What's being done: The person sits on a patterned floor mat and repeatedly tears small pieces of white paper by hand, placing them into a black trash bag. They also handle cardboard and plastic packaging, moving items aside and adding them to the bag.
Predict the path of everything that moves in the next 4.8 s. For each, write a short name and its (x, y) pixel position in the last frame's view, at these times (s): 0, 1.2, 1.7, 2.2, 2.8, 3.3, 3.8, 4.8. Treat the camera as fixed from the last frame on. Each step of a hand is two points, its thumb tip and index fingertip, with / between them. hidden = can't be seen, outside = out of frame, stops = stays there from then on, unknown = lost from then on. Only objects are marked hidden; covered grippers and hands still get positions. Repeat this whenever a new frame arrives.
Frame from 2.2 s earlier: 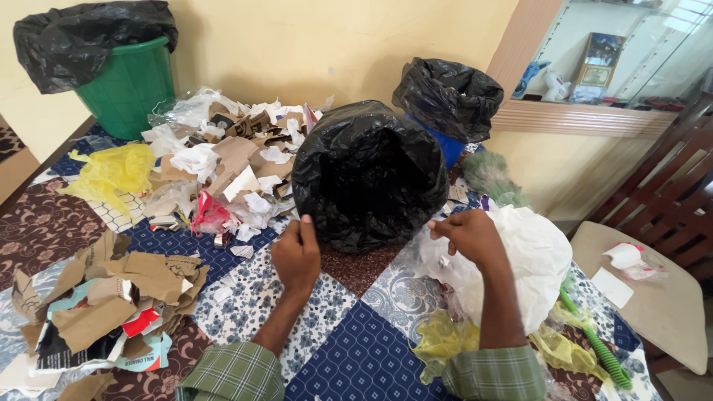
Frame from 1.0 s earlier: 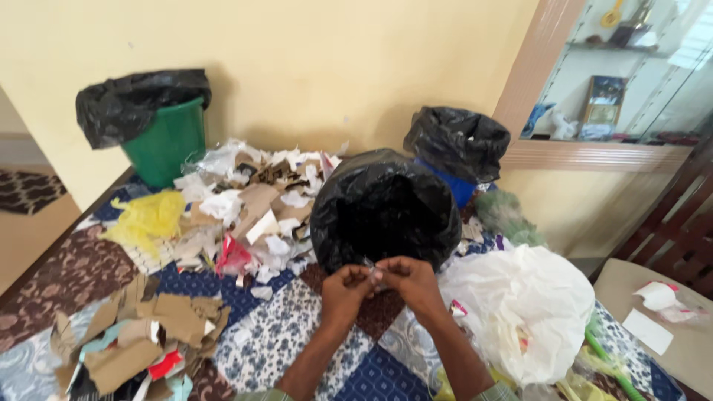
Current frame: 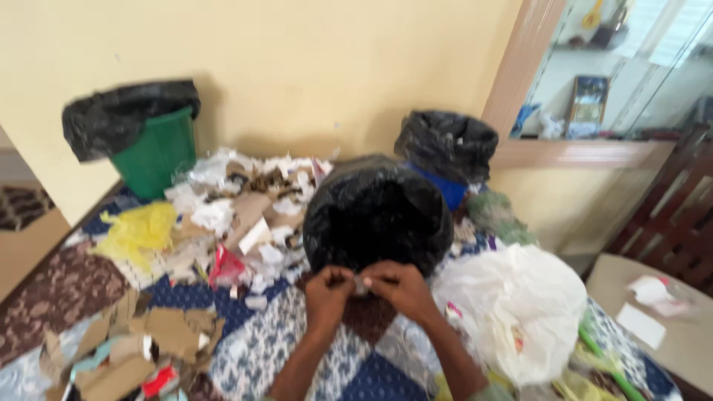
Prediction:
large white plastic bag: (517, 309) (517, 309) (520, 294) (501, 297) (417, 246) (347, 262) (338, 258) (382, 244)
left hand: (354, 280)/(353, 277) (347, 273)/(353, 270) (347, 275)/(354, 271) (353, 274)/(362, 271) (348, 257)/(373, 258) (338, 259)/(339, 247) (321, 247)/(327, 238) (369, 276)/(366, 252)
right hand: (367, 281)/(365, 278) (379, 267)/(386, 239) (451, 255)/(461, 246) (478, 255)/(475, 246) (366, 285)/(367, 283) (375, 263)/(381, 256) (360, 286)/(357, 271) (388, 254)/(397, 241)

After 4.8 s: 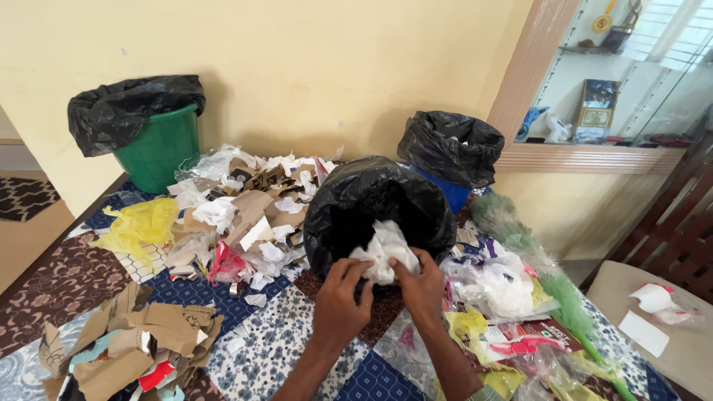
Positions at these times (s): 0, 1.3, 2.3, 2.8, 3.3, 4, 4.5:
large white plastic bag: (384, 252) (371, 235) stops
clear plastic wrapper: hidden (419, 335) (359, 281) (365, 279) (366, 291) (377, 270) (384, 274)
left hand: (370, 284)/(368, 259) (402, 321)/(403, 313) (366, 281)/(365, 275) (361, 280)/(367, 280) (365, 289)/(363, 282) (369, 298)/(373, 281) (393, 336)/(391, 319)
right hand: (391, 261)/(401, 249) (431, 295)/(432, 293) (369, 290)/(372, 273) (376, 277)/(383, 271) (369, 288)/(376, 280) (391, 279)/(385, 256) (422, 292)/(421, 290)

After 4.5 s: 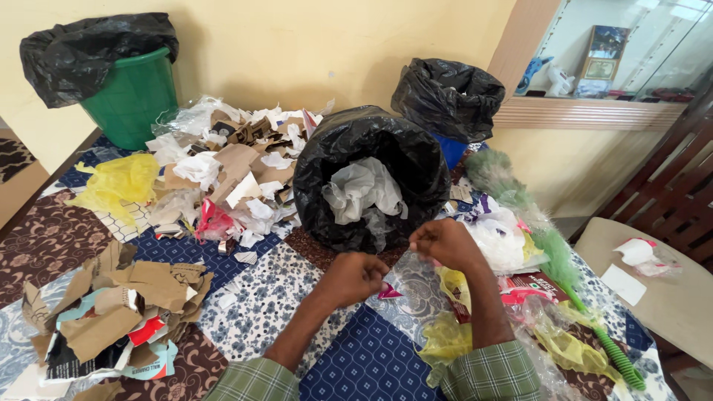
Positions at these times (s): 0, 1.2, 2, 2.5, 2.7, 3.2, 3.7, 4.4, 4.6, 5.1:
small yellow plastic scrap: (452, 284) (452, 284) (438, 284) (392, 253) (377, 242) (360, 230) (361, 225) (359, 237) (369, 233) (364, 177)
left hand: (386, 289)/(384, 273) (365, 247)/(362, 223) (379, 268)/(380, 250) (388, 256)/(385, 244) (385, 256)/(375, 231) (359, 235)/(359, 222) (361, 236)/(366, 227) (350, 231)/(356, 231) (352, 229)/(358, 220) (357, 233)/(355, 218)
right hand: (415, 246)/(414, 243) (424, 218)/(422, 213) (442, 284)/(446, 268) (401, 245)/(401, 240) (386, 234)/(384, 225) (370, 236)/(370, 223) (372, 234)/(372, 220) (366, 241)/(366, 231) (379, 231)/(377, 220) (363, 208)/(367, 188)

